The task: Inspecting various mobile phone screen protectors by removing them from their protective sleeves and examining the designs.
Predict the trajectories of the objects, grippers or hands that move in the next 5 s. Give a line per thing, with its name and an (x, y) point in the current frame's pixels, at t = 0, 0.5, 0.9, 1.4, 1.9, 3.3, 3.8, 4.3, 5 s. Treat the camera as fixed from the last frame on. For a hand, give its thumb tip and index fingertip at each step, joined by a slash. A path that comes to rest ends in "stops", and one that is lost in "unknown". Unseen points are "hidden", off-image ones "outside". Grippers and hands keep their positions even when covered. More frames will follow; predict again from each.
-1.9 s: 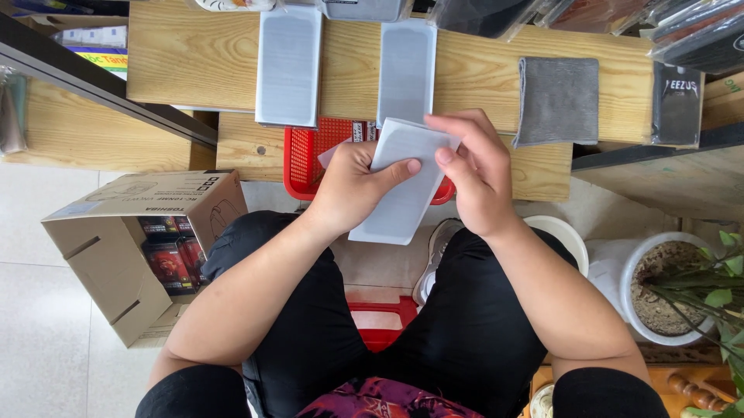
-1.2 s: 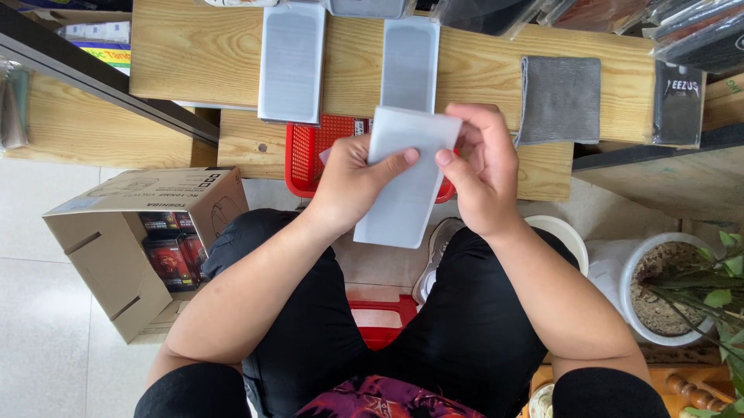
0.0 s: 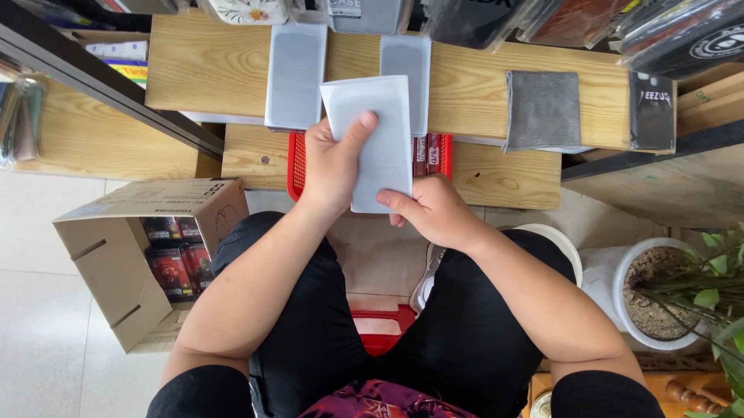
white sleeve with screen protector inside: (374, 145) (380, 133) (419, 170) (412, 179) (377, 158) (300, 80) (301, 71) stops
white protective sleeve: (407, 64) (407, 64) (407, 64) (407, 64) (407, 64) (407, 64) (410, 85) (411, 83) (407, 102)
left hand: (372, 108)/(370, 127) (368, 112)/(370, 126) (429, 155)/(412, 162) (414, 150)/(405, 174) (352, 101)/(362, 125) (272, 83)/(271, 73) (335, 81)/(286, 44) (341, 80)/(283, 27) (417, 136)/(378, 85)
right hand: (379, 192)/(393, 220) (375, 187)/(379, 211) (445, 123)/(436, 151) (422, 133)/(436, 163) (398, 160)/(394, 179) (397, 155)/(396, 168) (399, 103)/(435, 69) (415, 108)/(437, 75) (419, 129)/(414, 129)

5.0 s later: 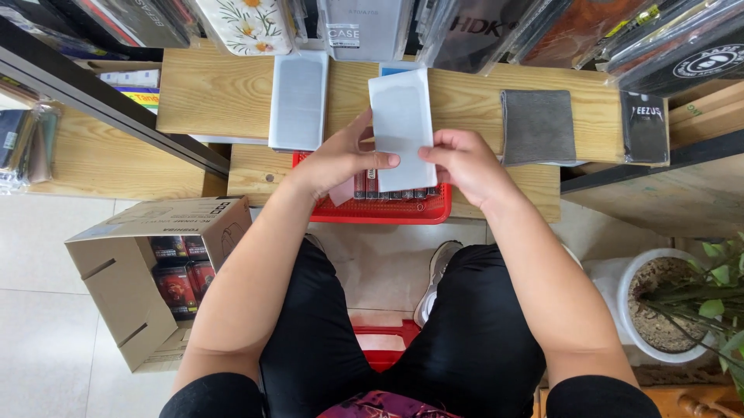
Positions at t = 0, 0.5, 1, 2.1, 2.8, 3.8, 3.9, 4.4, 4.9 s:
white protective sleeve: (402, 130) (380, 153) (383, 161) (379, 160) (392, 180) (417, 229) (414, 227) (399, 208) (385, 190)
black screen protector with winged emblem: hidden hidden hidden (366, 90) (387, 102) (444, 158) (427, 171) (403, 201) (386, 188)
left hand: (415, 156)/(377, 107) (384, 105)/(401, 110) (391, 124)/(402, 146) (382, 107)/(400, 122) (396, 150)/(397, 152) (403, 171)/(467, 188) (397, 165)/(460, 182) (383, 148)/(440, 174) (357, 133)/(423, 155)
right hand: (417, 147)/(413, 148) (392, 224)/(381, 225) (367, 210)/(369, 221) (372, 187)/(363, 197) (443, 124)/(413, 128) (502, 87)/(449, 92) (479, 96)/(427, 104) (440, 120)/(400, 124) (426, 149)/(401, 114)

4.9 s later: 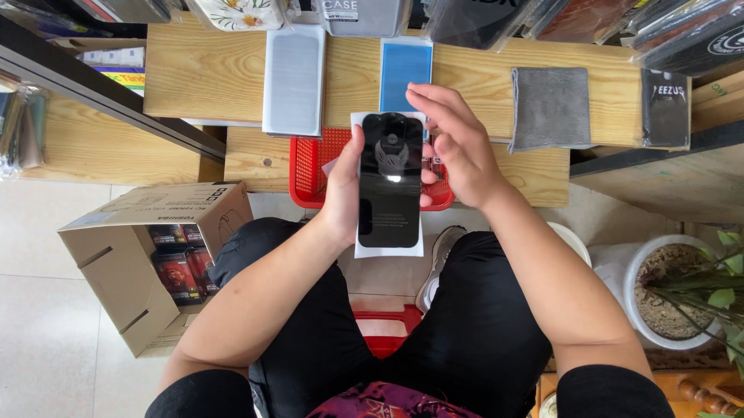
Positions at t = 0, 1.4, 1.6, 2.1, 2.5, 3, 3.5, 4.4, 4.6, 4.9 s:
white protective sleeve: (389, 186) (359, 163) (392, 192) (383, 200) (355, 180) (356, 179) (382, 202) (362, 186) (378, 199) (387, 212)
black screen protector with winged emblem: (389, 180) (360, 159) (394, 191) (384, 200) (359, 179) (360, 177) (387, 202) (365, 182) (380, 195) (392, 212)
left hand: (359, 120)/(431, 143) (318, 106)/(389, 113) (366, 134)/(419, 145) (350, 148)/(406, 154) (314, 130)/(385, 140) (317, 126)/(387, 141) (358, 148)/(411, 154) (322, 130)/(388, 141) (344, 142)/(405, 149) (373, 157)/(421, 171)
right hand: (434, 137)/(406, 98) (395, 261)/(360, 200) (418, 197)/(404, 127) (391, 242)/(361, 183) (375, 304)/(329, 254) (378, 297)/(331, 258) (410, 223)/(372, 173) (368, 281)/(328, 233) (382, 249)/(347, 196) (405, 221)/(374, 158)

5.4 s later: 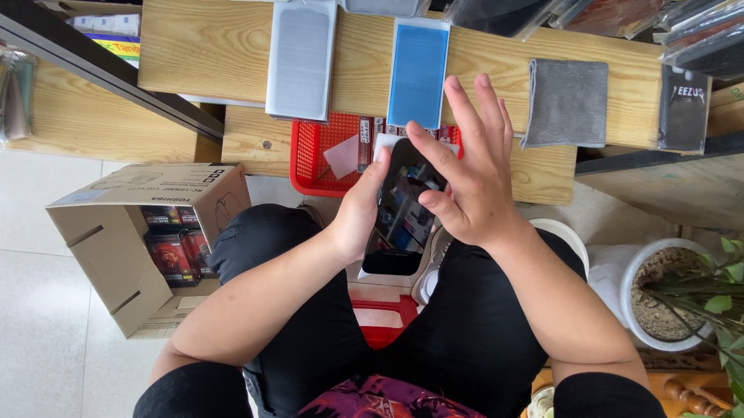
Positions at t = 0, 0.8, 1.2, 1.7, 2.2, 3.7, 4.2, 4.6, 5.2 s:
white protective sleeve: (405, 208) (392, 189) (393, 192) (364, 162) (339, 148) (345, 156) (343, 165) (367, 175) (403, 179)
black screen protector with winged emblem: (407, 206) (396, 188) (398, 191) (364, 161) (343, 147) (348, 147) (365, 151) (389, 175) (420, 194)
left hand: (386, 149)/(434, 155) (363, 131)/(425, 141) (362, 133)/(418, 143) (314, 111)/(396, 117) (288, 102)/(364, 101) (283, 103)/(328, 71) (314, 108)/(339, 80) (374, 139)/(386, 98) (446, 218)/(440, 129)
right hand: (429, 199)/(410, 128) (437, 180)/(430, 108) (439, 186)/(432, 108) (426, 222)/(397, 152) (435, 261)/(395, 198) (431, 266)/(394, 201) (417, 281)/(374, 221) (418, 265)/(378, 208) (461, 204)/(433, 145)

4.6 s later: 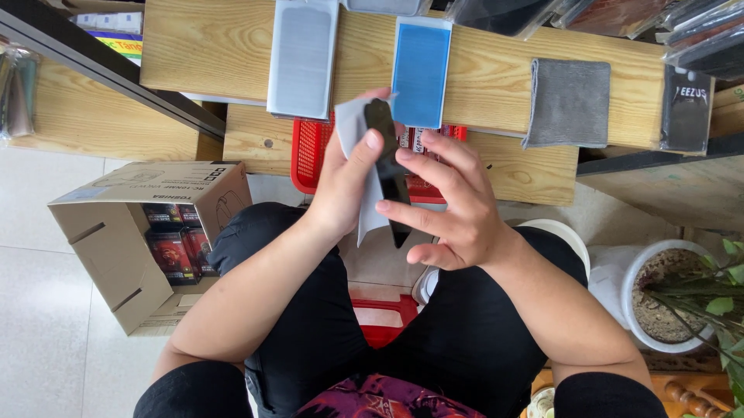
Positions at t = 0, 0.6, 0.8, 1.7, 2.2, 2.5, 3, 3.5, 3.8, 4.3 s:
white protective sleeve: (367, 172) (403, 175) (400, 158) (381, 147) (378, 164) (380, 166) stops
black screen protector with winged emblem: (389, 172) (421, 191) (416, 182) (451, 165) (470, 163) stops
left hand: (375, 135)/(387, 94) (446, 215)/(441, 126) (446, 208)/(419, 109) (400, 157)/(391, 91) (371, 135)/(395, 91) (369, 134)/(400, 93) stops
right hand: (418, 261)/(378, 204) (461, 201)/(434, 141) (452, 151)/(453, 141) (498, 127)/(420, 113) (529, 125)/(431, 133) (528, 130)/(425, 141) (524, 136)/(424, 140) (528, 128)/(428, 138) (530, 121)/(432, 136) (528, 124)/(431, 132)

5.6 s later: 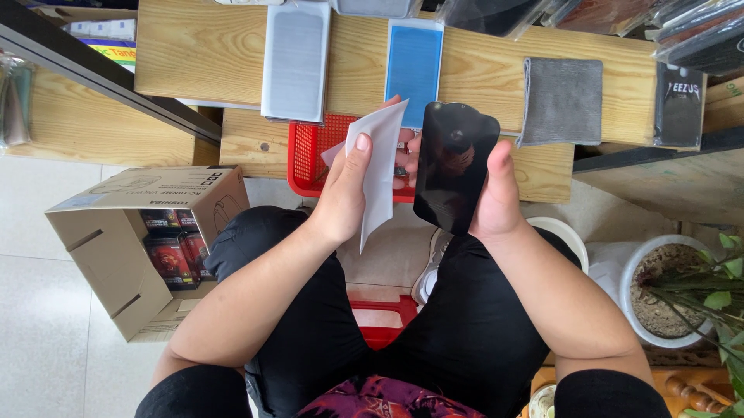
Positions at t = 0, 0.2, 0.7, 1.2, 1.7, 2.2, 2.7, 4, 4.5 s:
white protective sleeve: (378, 172) (380, 172) (389, 173) (394, 172) (403, 156) (402, 165) (411, 170) (397, 197) (379, 170)
black screen protector with winged emblem: (455, 167) (455, 167) (457, 166) (463, 160) (517, 131) (499, 129) (465, 135) hidden hidden
left hand: (363, 137)/(402, 108) (366, 131)/(410, 115) (392, 130)/(412, 151) (390, 145)/(390, 166) (388, 158)/(402, 137) (392, 163)/(404, 145) (409, 170)/(412, 159) (416, 157)/(409, 154) (366, 123)/(372, 148)
right hand: (510, 151)/(416, 141) (504, 153)/(425, 142) (512, 155)/(434, 144) (512, 159)/(470, 105) (598, 128)/(585, 71) (558, 118)/(559, 78) (478, 137)/(497, 90) (418, 160)/(417, 155) (371, 223)/(368, 222)

